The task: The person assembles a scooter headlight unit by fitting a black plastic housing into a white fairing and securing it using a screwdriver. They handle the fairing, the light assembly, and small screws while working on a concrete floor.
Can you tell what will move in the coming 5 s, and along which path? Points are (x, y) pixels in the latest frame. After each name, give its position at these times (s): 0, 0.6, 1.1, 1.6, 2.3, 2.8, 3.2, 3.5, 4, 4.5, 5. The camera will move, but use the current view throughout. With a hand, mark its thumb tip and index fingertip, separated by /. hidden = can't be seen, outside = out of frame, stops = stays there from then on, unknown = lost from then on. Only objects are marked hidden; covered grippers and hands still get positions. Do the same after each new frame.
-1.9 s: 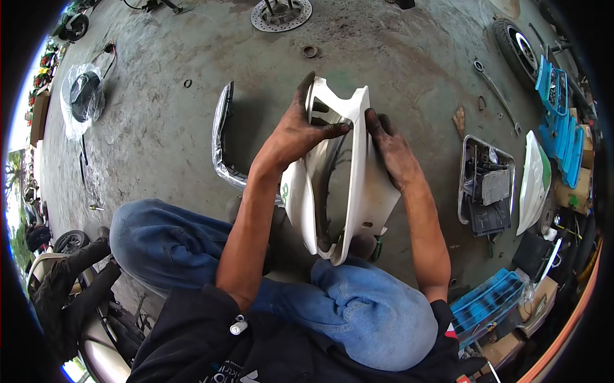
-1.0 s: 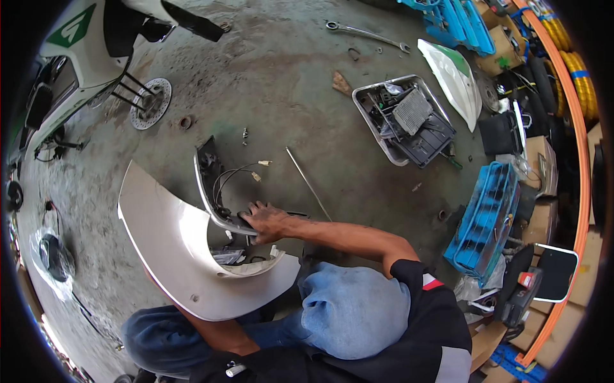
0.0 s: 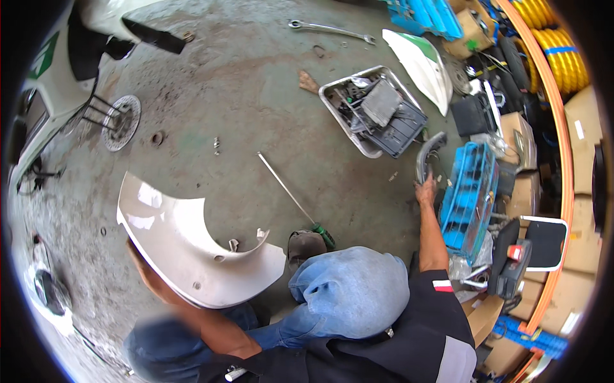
white scooter fairing: (187, 251) (201, 230) (165, 216) (136, 240) (106, 249) (115, 226) (167, 189) (167, 191) (179, 174) (173, 186) (166, 188)
plastic-wrapped headlight with black housing: (154, 264) (154, 264) (154, 264) (196, 268) (179, 278) (219, 109) (163, 183) (172, 200) (175, 202) (136, 211) (186, 240)
left hand: (146, 245)/(141, 226) (157, 211)/(163, 196) (170, 208)/(173, 198) (126, 252)/(127, 241) (104, 264)/(103, 252) (112, 246)/(111, 227) (158, 220)/(165, 195) (165, 227)/(165, 206) (191, 227)/(193, 208) (184, 248)/(181, 231) (171, 242)/(179, 217)
right hand: (414, 184)/(432, 172) (275, 247)/(266, 237) (150, 235)/(146, 225) (203, 242)/(187, 244) (205, 281)/(196, 286) (270, 85)/(260, 67) (167, 121)/(160, 120) (159, 136)/(153, 129) (145, 166)/(147, 148) (209, 259)/(191, 232) (189, 261)/(168, 234)

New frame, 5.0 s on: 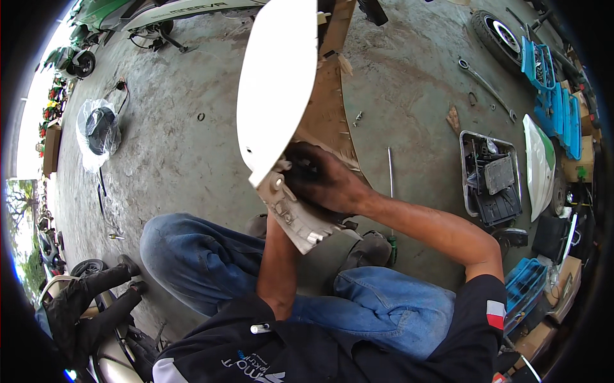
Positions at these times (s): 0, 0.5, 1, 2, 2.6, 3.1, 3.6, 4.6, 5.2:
white scooter fairing: (293, 120) (346, 126) (387, 135) (357, 139) (392, 130) (381, 121) (296, 158) (279, 192) (274, 200)
plastic-wrapped headlight with black housing: (299, 168) (312, 90) (378, 107) (305, 123) (376, 91) (344, 77) (296, 156) (284, 183) (279, 191)
left hand: (264, 165)/(285, 150) (263, 114)/(279, 101) (248, 114)/(274, 88) (265, 145)/(278, 85) (339, 138)/(308, 87) (271, 120)/(293, 109) (288, 162)/(309, 153) (282, 197)/(298, 187) (281, 205)/(294, 194)
right hand: (290, 185)/(283, 152) (368, 128)/(334, 128) (385, 135)/(360, 124) (373, 146)/(360, 132) (354, 131)/(345, 116) (325, 156)/(321, 137) (323, 157)/(318, 131) (363, 139)/(366, 132) (330, 143)/(324, 135)

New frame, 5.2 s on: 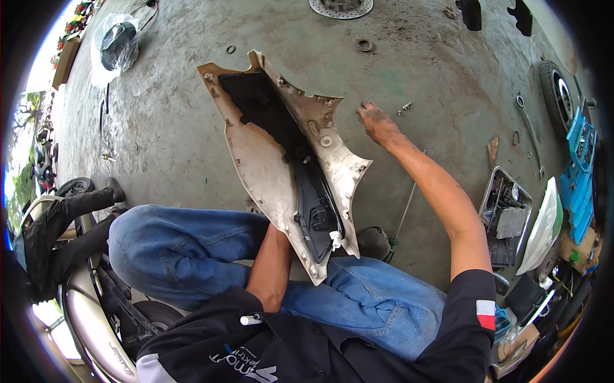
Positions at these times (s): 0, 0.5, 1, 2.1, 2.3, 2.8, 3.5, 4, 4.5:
white scooter fairing: (286, 163) hidden hidden (361, 154) (359, 151) (350, 151) hidden hidden (371, 153)
plastic-wrapped headlight with black housing: (293, 153) hidden hidden (349, 155) (348, 152) (340, 146) hidden hidden (359, 152)
long green-handled screwdriver: (407, 206) (407, 206) (407, 206) (407, 206) (407, 206) (407, 206) (407, 206) (419, 241) (429, 214)
right hand: (363, 120)/(359, 109) (364, 126)/(360, 116) (346, 155)/(338, 148) (353, 164)/(341, 149) (349, 164)/(337, 152) (337, 161)/(337, 154) (385, 276)/(398, 272) (455, 319)/(467, 307) (498, 332)/(524, 302)

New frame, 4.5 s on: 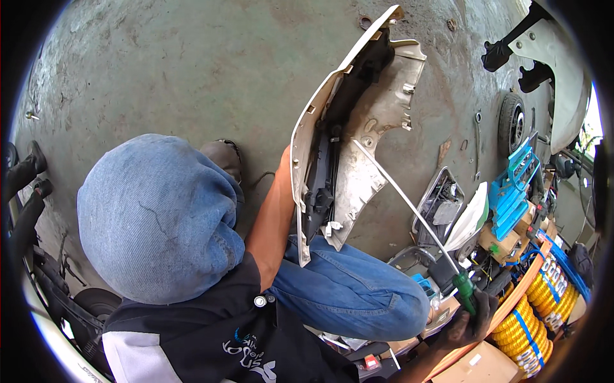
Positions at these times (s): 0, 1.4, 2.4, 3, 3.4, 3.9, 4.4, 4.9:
plastic-wrapped headlight with black housing: (334, 129) (334, 129) (325, 137) (326, 139) (329, 140) (322, 141) (318, 142) (322, 145)
long green-handled screwdriver: (419, 218) (398, 194) (399, 199) (402, 197) (400, 201) (404, 194) (395, 197) (402, 204)
left hand: (312, 132)/(324, 123) (314, 120)/(327, 112) (320, 102)/(331, 100) (315, 102)/(325, 102) (323, 100)/(332, 102) (310, 108)/(325, 98) (313, 108)/(326, 107) (319, 98)/(335, 107)
right hand: (467, 311)/(480, 292) (457, 269)/(467, 248) (450, 272)/(477, 249) (444, 274)/(484, 243) (445, 268)/(469, 244) (457, 260)/(473, 240) (438, 269)/(463, 239) (439, 269)/(457, 248)

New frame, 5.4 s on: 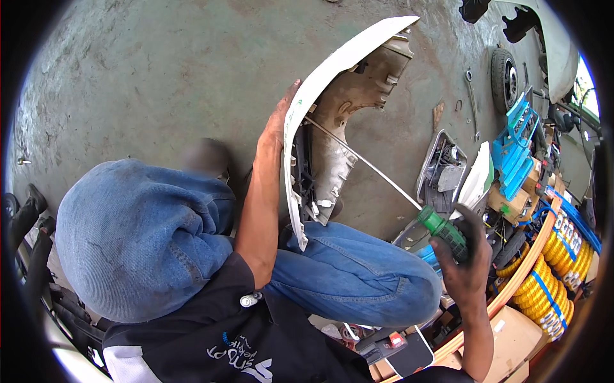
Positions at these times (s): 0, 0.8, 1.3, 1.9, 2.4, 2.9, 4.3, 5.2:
white scooter fairing: (329, 120) (323, 119) (261, 112) (279, 104) (287, 120) (285, 117) (295, 105) (290, 106)
plastic-wrapped headlight with black housing: (303, 139) (301, 143) (259, 107) (267, 102) (273, 106) (278, 108) (279, 116) (282, 107)
long green-handled screwdriver: (389, 181) (395, 179) (398, 169) (396, 193) stops
left hand: (297, 82)/(315, 89) (289, 83)/(304, 89) (251, 109)/(273, 107) (242, 111)/(261, 106) (253, 124)/(266, 118) (249, 138)/(261, 131) (241, 144)/(232, 135) (233, 139)/(223, 131)
right hand: (433, 245)/(451, 218) (433, 224)/(438, 213) (410, 218)/(417, 205) (363, 83)/(361, 70) (360, 86)/(361, 82) (326, 140)/(320, 130) (287, 104)/(278, 87) (266, 86)/(244, 70)

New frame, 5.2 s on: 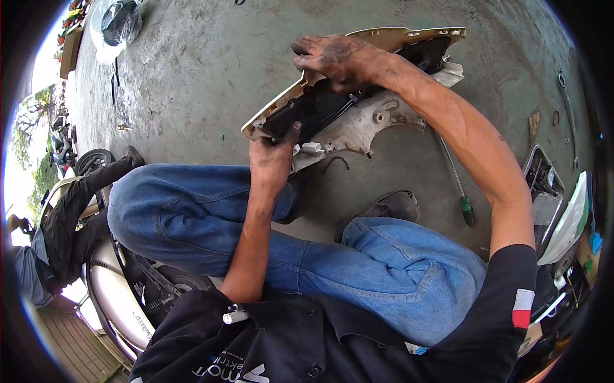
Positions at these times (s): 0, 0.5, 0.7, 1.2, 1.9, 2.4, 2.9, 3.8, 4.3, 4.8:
white scooter fairing: (350, 96) (340, 97) (340, 95) (349, 87) (351, 90) (357, 90) (359, 90) (361, 88) stops
plastic-wrapped headlight with black housing: (341, 96) (335, 97) (336, 95) (334, 93) (337, 90) (352, 87) (354, 85) (367, 80) (366, 81) (376, 80)
left hand: (291, 124)/(285, 117) (287, 123)/(278, 119) (268, 116)/(264, 110) (281, 106)/(282, 103) (301, 107)/(291, 100) (305, 110)/(295, 107) (306, 111)/(297, 106) (306, 112)/(297, 105) (309, 113)/(298, 107) (307, 105)/(297, 110)
right hand: (328, 78)/(301, 63) (324, 79)/(287, 55) (317, 70)/(294, 46) (327, 102)/(313, 65) (350, 80)/(342, 72) (324, 99)/(320, 83) (320, 98)/(323, 89) (333, 94)/(324, 81) (324, 91)/(328, 85) (321, 97)/(327, 87)

